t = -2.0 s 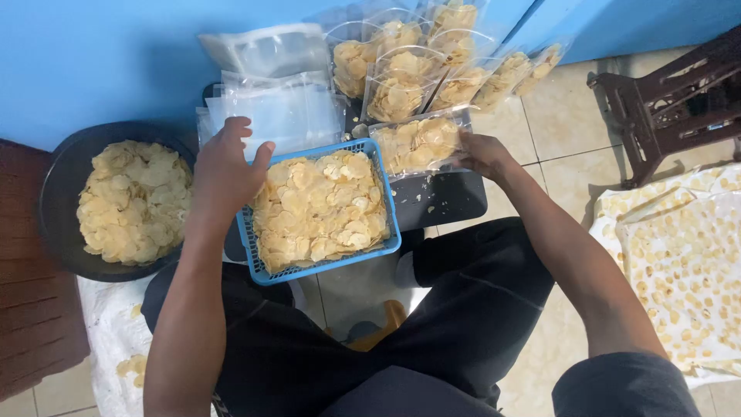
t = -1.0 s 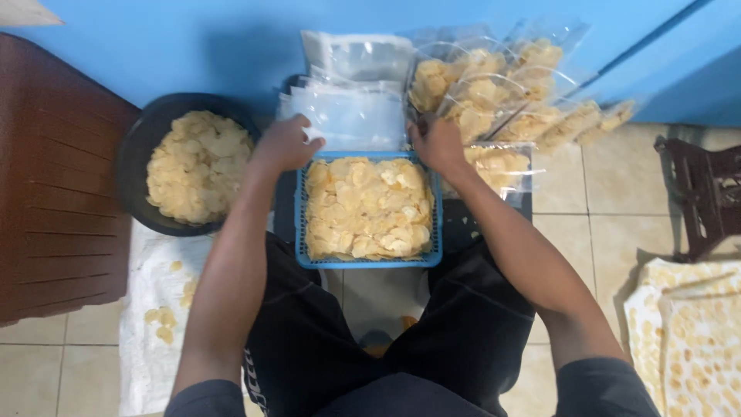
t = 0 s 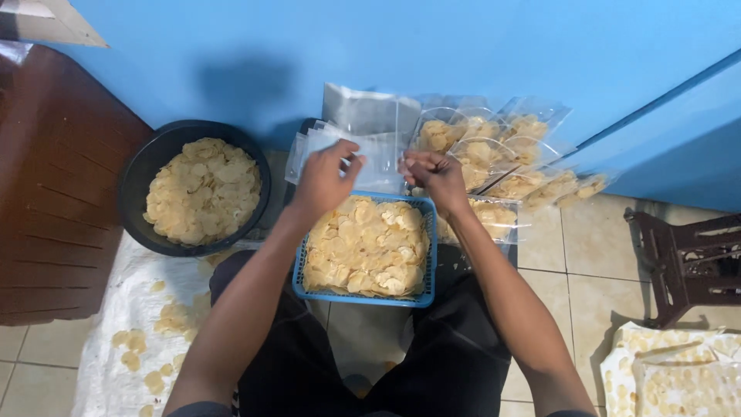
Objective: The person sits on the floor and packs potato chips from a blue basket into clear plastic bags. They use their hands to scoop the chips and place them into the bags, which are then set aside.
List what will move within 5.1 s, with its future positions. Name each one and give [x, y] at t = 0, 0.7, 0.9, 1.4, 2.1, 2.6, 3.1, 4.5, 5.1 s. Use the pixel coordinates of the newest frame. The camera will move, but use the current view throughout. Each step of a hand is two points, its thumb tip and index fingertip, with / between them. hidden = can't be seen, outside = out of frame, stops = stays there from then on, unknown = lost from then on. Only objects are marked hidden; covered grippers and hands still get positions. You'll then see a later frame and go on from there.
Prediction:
clear plastic zip bag: [376, 156] [392, 142] [384, 133] [383, 150] [396, 164] [410, 170] [387, 174] [385, 166] [390, 181]
left hand: [360, 160]/[358, 151] [368, 168]/[379, 161] [369, 162]/[376, 158] [381, 173]/[373, 175] [385, 184]/[388, 177] [400, 194]/[396, 179] [357, 154]/[350, 153] [386, 173]/[357, 108] [372, 215]/[388, 148]
right hand: [407, 161]/[405, 155] [373, 186]/[375, 170] [379, 179]/[379, 155] [375, 189]/[367, 174] [398, 182]/[400, 175] [415, 178]/[410, 148] [426, 174]/[427, 159] [422, 177]/[425, 180] [411, 196]/[388, 174]

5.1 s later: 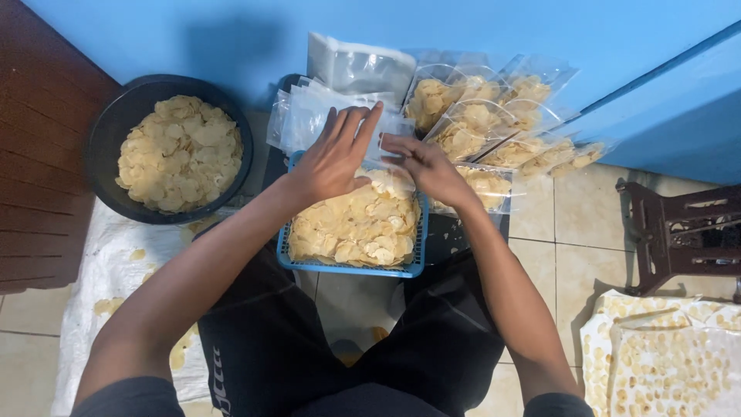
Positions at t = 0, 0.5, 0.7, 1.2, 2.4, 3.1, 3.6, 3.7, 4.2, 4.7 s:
clear plastic zip bag: [382, 145] [382, 151] [386, 150] [393, 145] [380, 154] [387, 144] [366, 122] stops
left hand: [363, 182]/[380, 107] [372, 181]/[388, 115] [374, 186]/[389, 112] [377, 177]/[382, 108] [372, 197]/[394, 119] [379, 178]/[389, 118] [363, 155]/[351, 94] [365, 156]/[349, 87] [357, 152]/[346, 92] [358, 151]/[347, 92]
right hand: [405, 162]/[380, 137] [382, 155]/[382, 127] [382, 155]/[383, 131] [385, 138]/[415, 135] [370, 185]/[382, 196] [380, 166]/[382, 143] [432, 137]/[413, 130] [381, 168]/[375, 166] [379, 204]/[377, 191] [376, 188]/[376, 188]

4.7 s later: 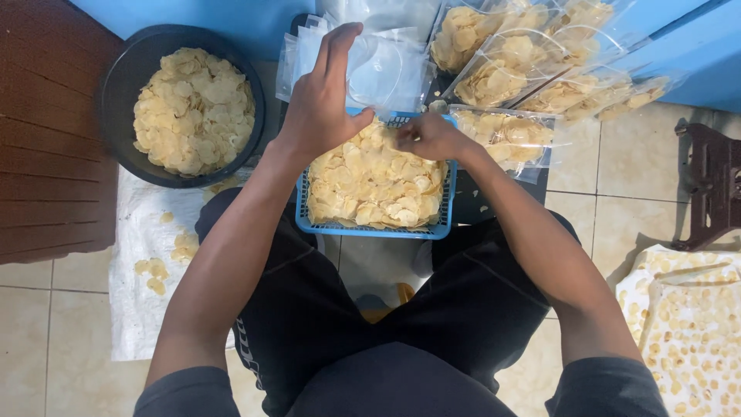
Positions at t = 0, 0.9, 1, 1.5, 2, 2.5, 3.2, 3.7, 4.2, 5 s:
small bunch of potato chips: hidden [400, 140] [407, 127] [422, 82] [386, 81] [357, 81] [355, 82] [356, 81] hidden hidden
small bunch of potato chips: hidden hidden hidden hidden hidden hidden [403, 130] [409, 115] [441, 64] hidden
left hand: [376, 105]/[360, 33] [377, 113]/[366, 37] [377, 111]/[365, 36] [387, 121]/[381, 45] [393, 116]/[373, 32] [387, 104]/[355, 26] [382, 103]/[352, 28] [383, 109]/[353, 28] [390, 114]/[367, 31] [394, 111]/[362, 26]
right hand: [397, 146]/[398, 146] [409, 132]/[404, 134] [401, 127]/[406, 123] [420, 86]/[430, 70] [434, 84]/[431, 71] [404, 139]/[393, 137] [412, 127]/[413, 137] [408, 112]/[412, 115] [461, 66]/[465, 64] [447, 57]/[437, 52]

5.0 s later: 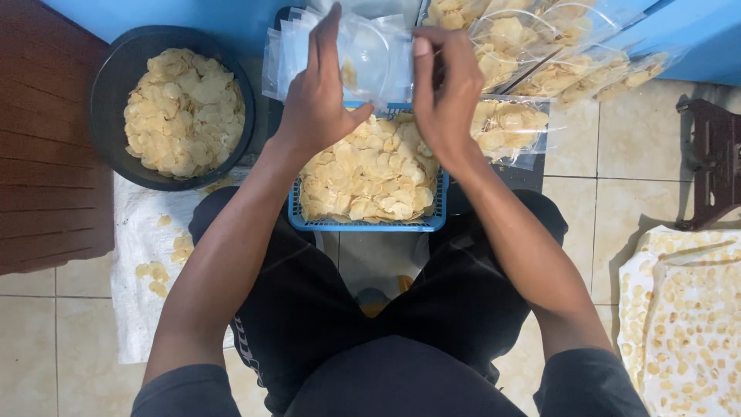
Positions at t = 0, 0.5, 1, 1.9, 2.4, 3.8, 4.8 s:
left hand: [379, 102]/[338, 15] [376, 100]/[339, 20] [371, 99]/[336, 21] [369, 100]/[337, 22] [372, 101]/[338, 23] [380, 103]/[355, 24] [367, 98]/[329, 17]
right hand: [425, 43]/[415, 38] [392, 175]/[384, 146] [394, 149]/[405, 134] [402, 151]/[405, 140] [394, 133]/[400, 133] [381, 66]/[385, 47] [383, 150]/[357, 140]

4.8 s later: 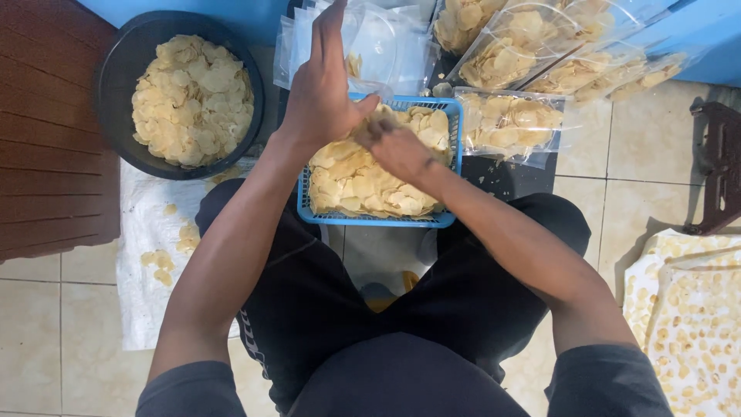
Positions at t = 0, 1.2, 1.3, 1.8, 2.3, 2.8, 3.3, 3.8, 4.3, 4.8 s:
clear plastic zip bag: [377, 52] [381, 52] [381, 52] [383, 52] [381, 55] [380, 54] [383, 53] [388, 63] [389, 55] [372, 50]
small bunch of potato chips: hidden hidden hidden hidden hidden hidden [412, 94] [419, 57] [370, 64] [357, 58]
left hand: [382, 91]/[348, 6] [385, 93]/[353, 7] [387, 93]/[353, 10] [386, 94]/[354, 7] [384, 96]/[353, 9] [383, 95]/[352, 9] [386, 97]/[351, 5] [393, 107]/[374, 17] [393, 97]/[360, 11] [385, 92]/[344, 12]
right hand: [395, 145]/[368, 134] [408, 122]/[409, 116] [408, 126]/[412, 117] [418, 122]/[403, 115] [408, 128]/[412, 130] [406, 126]/[403, 125] [405, 101]/[412, 92] [407, 64]/[426, 55] [469, 29]/[465, 25] [412, 141]/[439, 140]

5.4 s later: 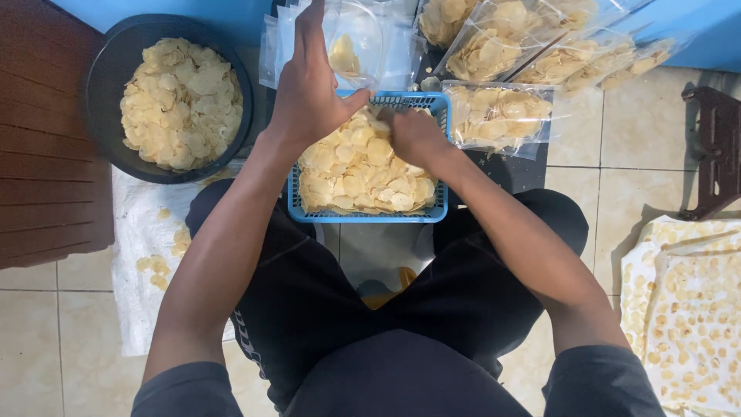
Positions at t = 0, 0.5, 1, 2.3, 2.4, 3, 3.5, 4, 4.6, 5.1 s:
small bunch of potato chips: hidden hidden hidden [396, 111] [401, 108] hidden hidden [421, 33] [355, 58] [347, 59]
right hand: [396, 135]/[381, 124] [408, 115]/[398, 116] [380, 145]/[389, 121] [402, 113]/[388, 87] [402, 105]/[398, 103] [414, 132]/[406, 136] [410, 137]/[394, 135] [424, 34]/[420, 22] [369, 41]/[366, 35] [397, 121]/[401, 129]

